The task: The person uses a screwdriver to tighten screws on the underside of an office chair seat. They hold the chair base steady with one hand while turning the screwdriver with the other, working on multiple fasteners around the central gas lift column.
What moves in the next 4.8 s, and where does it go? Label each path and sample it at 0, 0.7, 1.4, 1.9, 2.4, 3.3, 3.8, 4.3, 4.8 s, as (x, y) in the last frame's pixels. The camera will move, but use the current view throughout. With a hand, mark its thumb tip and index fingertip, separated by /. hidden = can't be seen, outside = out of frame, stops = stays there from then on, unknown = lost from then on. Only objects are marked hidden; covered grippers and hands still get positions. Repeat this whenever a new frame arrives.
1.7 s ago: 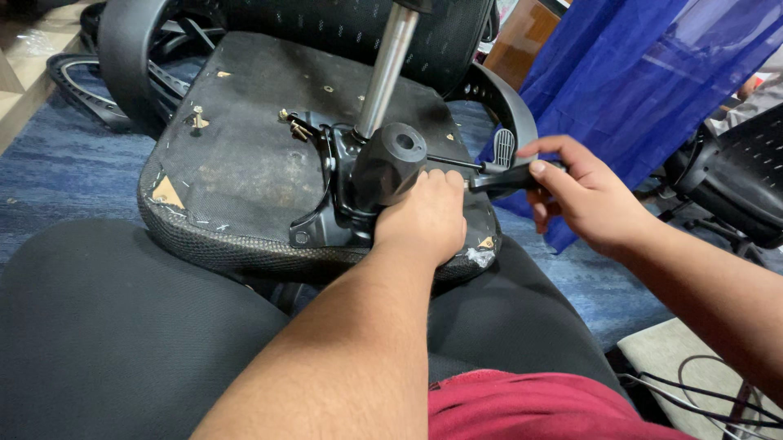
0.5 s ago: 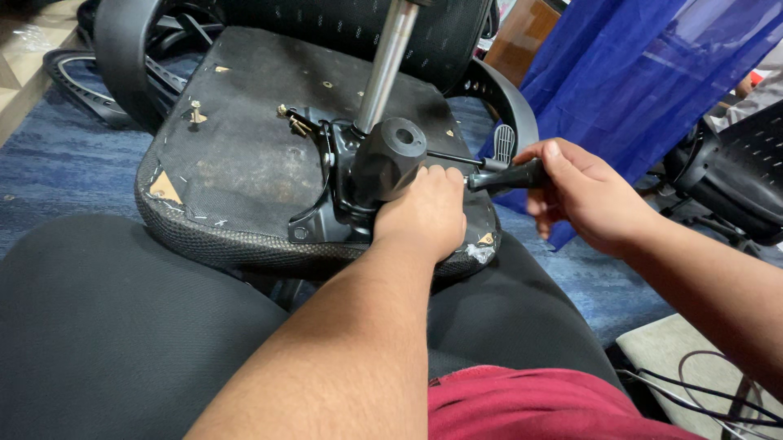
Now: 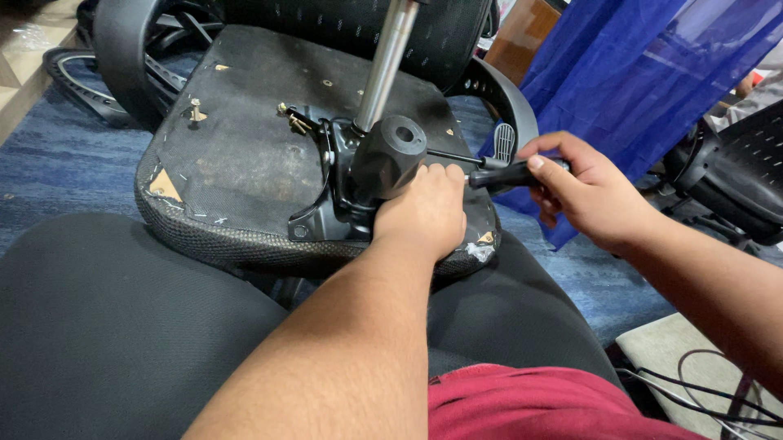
black-handled screwdriver: (498, 177) (498, 175) (497, 181) (499, 176) (483, 211) (501, 168) stops
left hand: (457, 211)/(448, 187) (457, 213)/(446, 189) (457, 216)/(446, 192) (457, 215)/(446, 191) (449, 208)/(451, 198) (448, 195)/(450, 193) stops
right hand: (535, 165)/(522, 158) (553, 159)/(534, 159) (538, 164)/(519, 165) (545, 164)/(530, 149) (496, 219)/(489, 203) (545, 160)/(541, 138) (553, 150)/(540, 145) (553, 154)/(536, 148) (557, 159)/(541, 146)

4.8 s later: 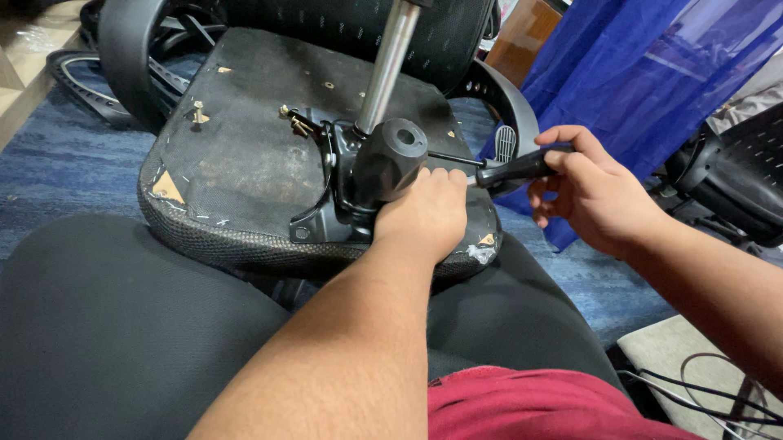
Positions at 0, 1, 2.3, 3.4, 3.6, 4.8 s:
right hand: (557, 159)/(541, 146) (551, 164)/(540, 142) (546, 146)/(524, 150) (557, 163)/(541, 143) (550, 152)/(527, 159) (548, 162)/(531, 155)

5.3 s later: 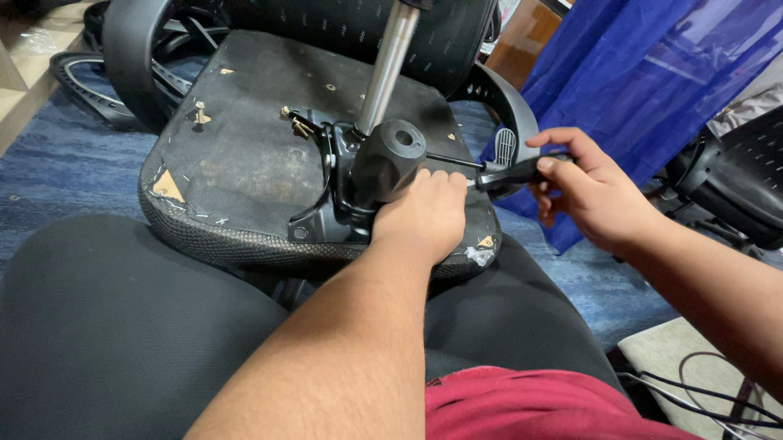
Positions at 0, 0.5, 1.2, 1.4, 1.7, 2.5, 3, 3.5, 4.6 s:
left hand: (447, 201)/(453, 197) (450, 199)/(455, 196) (451, 196)/(456, 194) (452, 197)/(457, 195) (447, 201)/(454, 197) (459, 195)/(451, 198) (471, 199)/(453, 199) (476, 196)/(450, 196) (488, 190)/(452, 191)
right hand: (546, 164)/(531, 146) (551, 159)/(537, 151) (542, 176)/(537, 144) (548, 151)/(523, 159) (538, 164)/(519, 166) (543, 174)/(522, 166) (534, 182)/(520, 165) (537, 195)/(530, 152) (540, 189)/(528, 155)

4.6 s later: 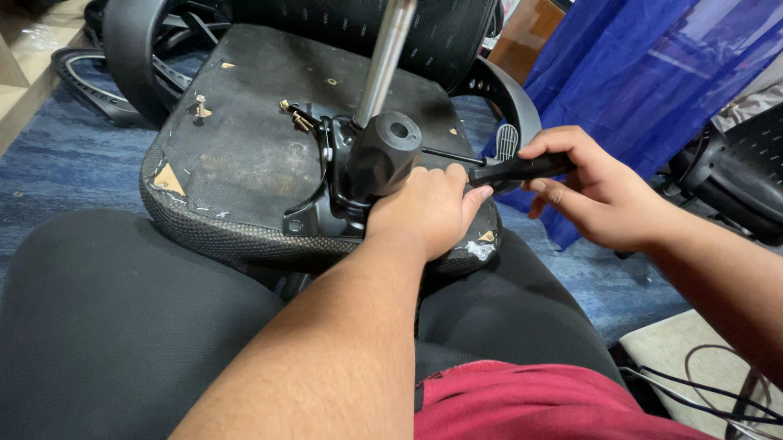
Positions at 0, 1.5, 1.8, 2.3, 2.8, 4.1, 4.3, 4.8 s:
right hand: (540, 188)/(528, 153) (560, 164)/(548, 125) (553, 151)/(535, 155) (563, 136)/(535, 149) (564, 137)/(537, 144) (556, 166)/(548, 136) (549, 147)/(532, 148) (556, 140)/(527, 151)

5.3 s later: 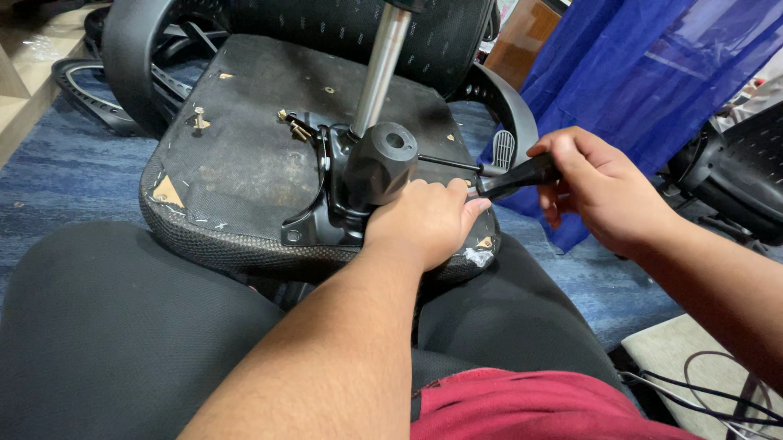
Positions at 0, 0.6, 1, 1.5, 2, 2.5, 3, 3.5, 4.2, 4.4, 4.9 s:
left hand: (486, 198)/(457, 200) (484, 195)/(457, 198) (486, 198)/(457, 199) (486, 196)/(457, 198) (487, 195)/(457, 196) (486, 198)/(457, 199) (487, 198)/(457, 199) (485, 198)/(456, 202) (632, 254)/(638, 197) (737, 293)/(711, 262) (700, 312)/(674, 290)
right hand: (555, 137)/(528, 151) (553, 169)/(546, 146) (549, 157)/(535, 157) (550, 146)/(532, 152) (549, 153)/(534, 150) (549, 156)/(533, 154) (552, 154)/(534, 155) (552, 159)/(538, 152) (548, 170)/(543, 139) (540, 191)/(540, 153) (537, 199)/(527, 161)

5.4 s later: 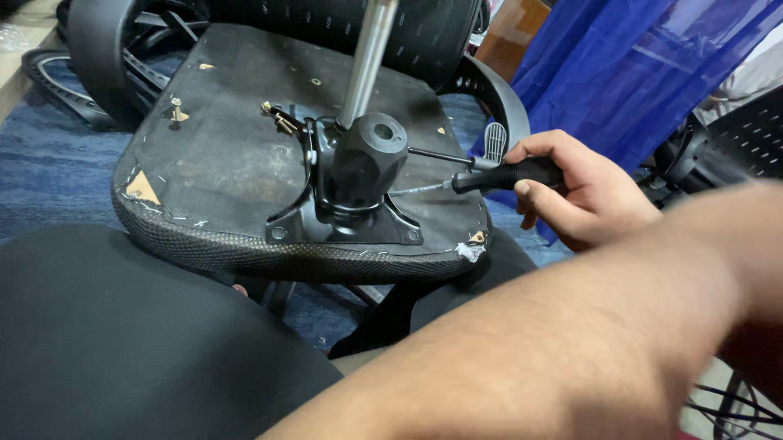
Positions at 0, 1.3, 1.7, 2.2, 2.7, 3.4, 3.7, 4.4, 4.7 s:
black-handled screwdriver: (481, 180) (494, 173) (499, 178) (498, 178) (497, 179) (491, 173) (493, 181) (494, 173) (494, 180)
left hand: (719, 271)/(713, 246) (490, 189)/(459, 206) (492, 189)/(462, 206) (491, 192)/(464, 207) (492, 193)/(460, 212) (488, 194)/(458, 206) (489, 201)/(459, 215) (469, 194)/(461, 200) (467, 196)/(460, 202)
right hand: (524, 194)/(513, 163) (544, 163)/(540, 135) (536, 161)/(519, 156) (544, 148)/(524, 153) (541, 150)/(520, 150) (543, 174)/(539, 125) (552, 146)/(531, 154) (545, 165)/(541, 134) (542, 151)/(527, 145)

